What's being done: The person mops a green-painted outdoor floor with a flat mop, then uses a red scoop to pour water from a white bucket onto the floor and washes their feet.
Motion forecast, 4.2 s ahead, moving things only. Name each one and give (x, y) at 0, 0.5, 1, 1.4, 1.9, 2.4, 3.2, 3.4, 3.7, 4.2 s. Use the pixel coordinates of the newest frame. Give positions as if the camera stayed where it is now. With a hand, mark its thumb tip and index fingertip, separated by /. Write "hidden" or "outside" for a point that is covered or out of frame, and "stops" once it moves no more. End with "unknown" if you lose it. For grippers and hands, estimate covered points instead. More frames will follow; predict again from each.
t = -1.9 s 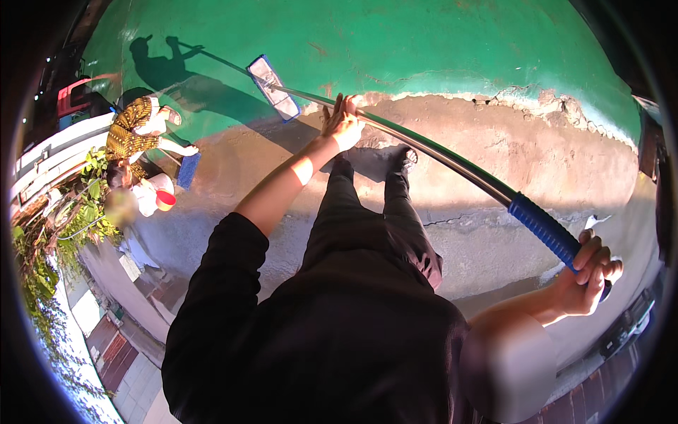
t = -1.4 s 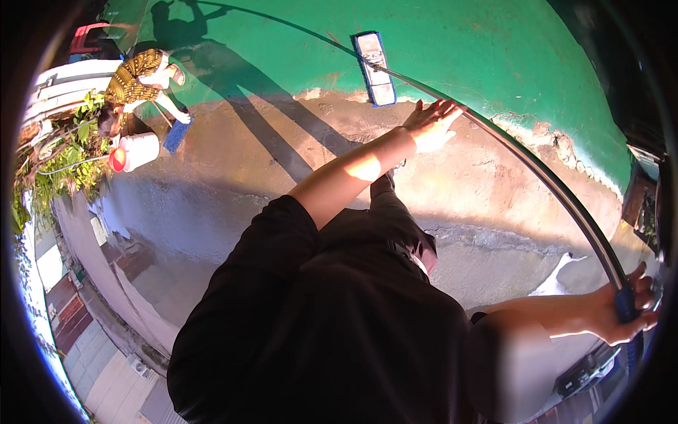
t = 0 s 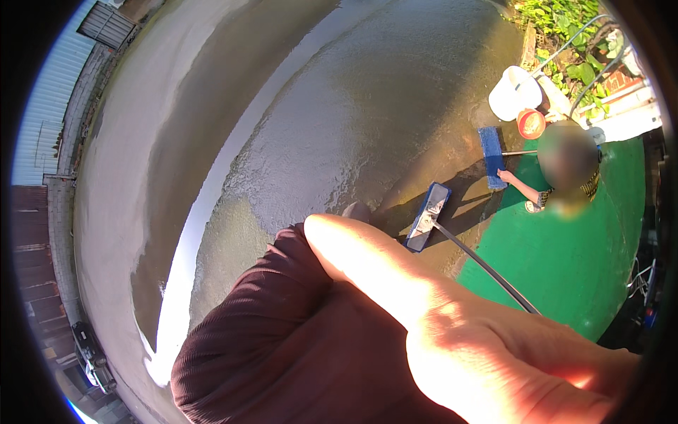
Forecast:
flat mop with blue pad and metal handle: (428, 217) (429, 75) (430, 9) outside outside outside outside outside outside (505, 29)
right hand: (589, 346)/(577, 340) (611, 109)/(601, 116) outside/(541, 0) outside unknown

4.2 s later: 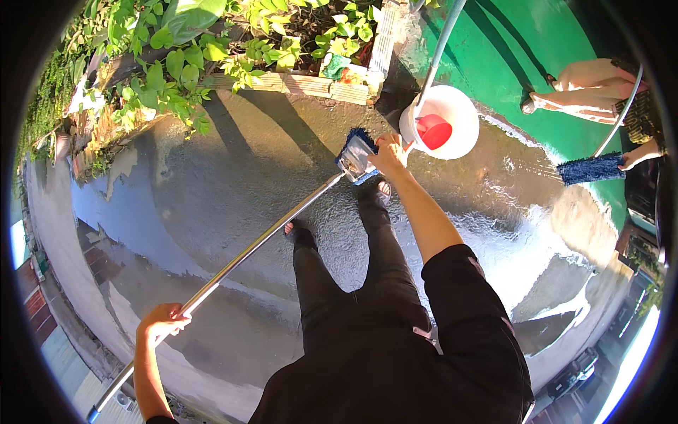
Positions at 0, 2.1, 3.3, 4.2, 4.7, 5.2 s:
flat mop with blue pad and metal handle: (358, 159) (200, 243) (358, 145) (377, 158) stops
left hand: (188, 321)/(185, 319) (115, 423)/(103, 421) (327, 285)/(327, 290) (359, 289)/(365, 299) stops
right hand: (370, 160)/(376, 147) (266, 159)/(274, 150) (373, 183)/(373, 179) (421, 117)/(417, 121) (437, 135)/(440, 136) (434, 138)/(435, 138)

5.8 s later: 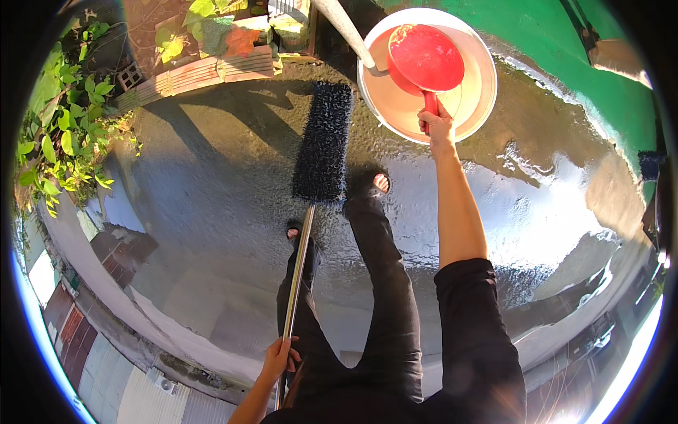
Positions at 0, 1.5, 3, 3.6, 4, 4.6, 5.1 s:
flat mop with blue pad and metal handle: (323, 142) (292, 245) (285, 249) (306, 206) (306, 219) (299, 218) (263, 276)
red plastic water scoop: (425, 60) (345, 227) (459, 132) (423, 89) (420, 84) (431, 70) (319, 222)
left hand: (286, 340)/(296, 342) (303, 337)/(309, 330) (281, 370)/(287, 368) (286, 364)/(293, 374) (298, 366)/(305, 375) (286, 358)/(278, 355) (227, 344)/(221, 343)
right hand: (421, 114)/(424, 97) (377, 260)/(374, 236) (446, 205)/(465, 184) (431, 99)/(430, 102) (427, 99)/(429, 100) (477, 146)/(479, 115) (374, 247)/(364, 224)

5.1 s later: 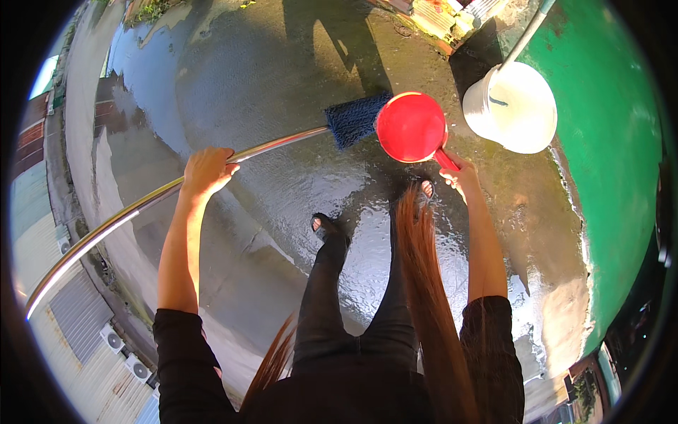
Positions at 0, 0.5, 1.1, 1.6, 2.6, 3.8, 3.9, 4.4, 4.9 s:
flat mop with blue pad and metal handle: (355, 120) (332, 132) (343, 121) (389, 104) (391, 108) (356, 124) (355, 122) (420, 112) (414, 148)
red plastic water scoop: (411, 127) (367, 105) (366, 89) (530, 116) (489, 115) (381, 119) (378, 120) (355, 112) (335, 127)
left hand: (234, 166)/(226, 162) (239, 164)/(232, 160) (241, 158)/(234, 154) (244, 165)/(239, 158) (251, 185)/(244, 183) (257, 157)/(242, 155) (261, 156)/(242, 152) (259, 158)/(238, 166) (232, 213)/(214, 222)
right hand: (441, 170)/(442, 151) (376, 146)/(377, 124) (396, 138)/(386, 119) (529, 149)/(535, 134) (534, 147)/(530, 131) (398, 158)/(399, 136) (391, 161)/(393, 139) (367, 164)/(371, 144) (362, 181)/(360, 159)

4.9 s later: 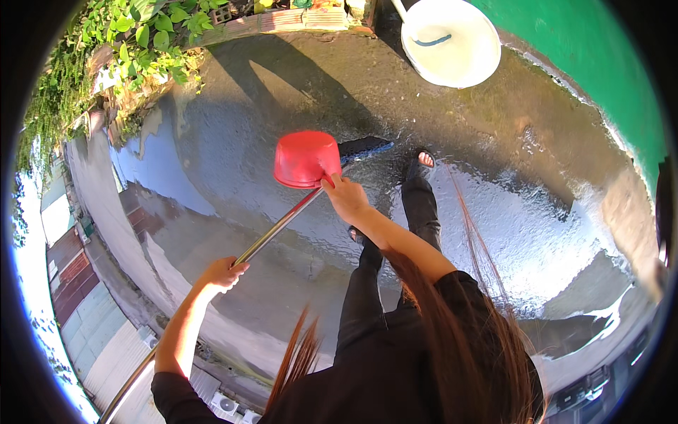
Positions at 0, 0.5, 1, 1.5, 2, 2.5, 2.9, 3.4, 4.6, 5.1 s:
flat mop with blue pad and metal handle: (361, 148) (362, 163) (349, 176) (342, 172) (339, 172) (337, 230) (501, 308) (580, 299) (630, 221) (635, 173)
red plastic water scoop: (307, 159) (337, 196) (423, 73) (453, 47) stops
left hand: (247, 264)/(239, 274) (282, 280)/(271, 277) (290, 284)/(278, 282) (298, 274)/(287, 276) (307, 274)/(296, 277) (337, 414)/(337, 417) (378, 359)/(378, 358) (406, 290)/(403, 284) (456, 242)/(452, 242) (517, 99)/(505, 96)
right hand: (336, 197)/(325, 181) (369, 228)/(357, 213) (443, 145)/(441, 116) (411, 178)/(411, 164) (343, 209)/(343, 202) (350, 245)/(349, 234) (553, 305)/(553, 289) (612, 316)/(613, 308) (645, 257)/(640, 257) (655, 180)/(653, 180)

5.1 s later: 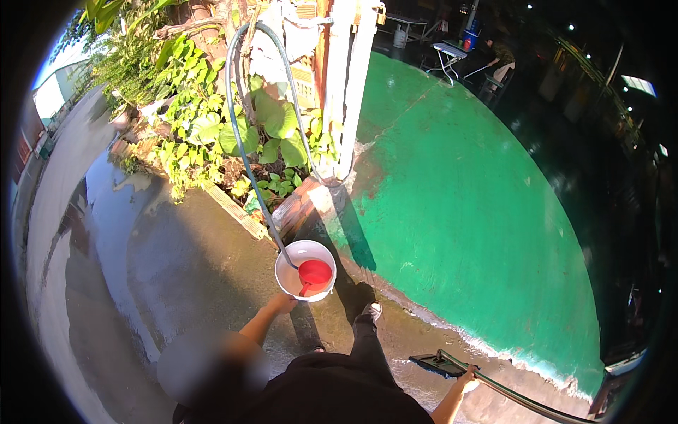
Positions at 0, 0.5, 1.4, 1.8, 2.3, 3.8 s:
flat mop with blue pad and metal handle: (440, 365) (443, 261) (352, 183) (347, 186) (354, 192) (355, 161)
left hand: (295, 302)/(293, 301) (343, 270)/(341, 272) (339, 267)/(339, 270) (327, 281)/(326, 286) (313, 256)/(311, 260) (356, 136)/(352, 134)
right hand: (471, 363)/(470, 364) (456, 255)/(457, 253) (360, 186)/(359, 184) (352, 188)/(352, 187) (352, 191)/(350, 191) (344, 185)/(350, 180)

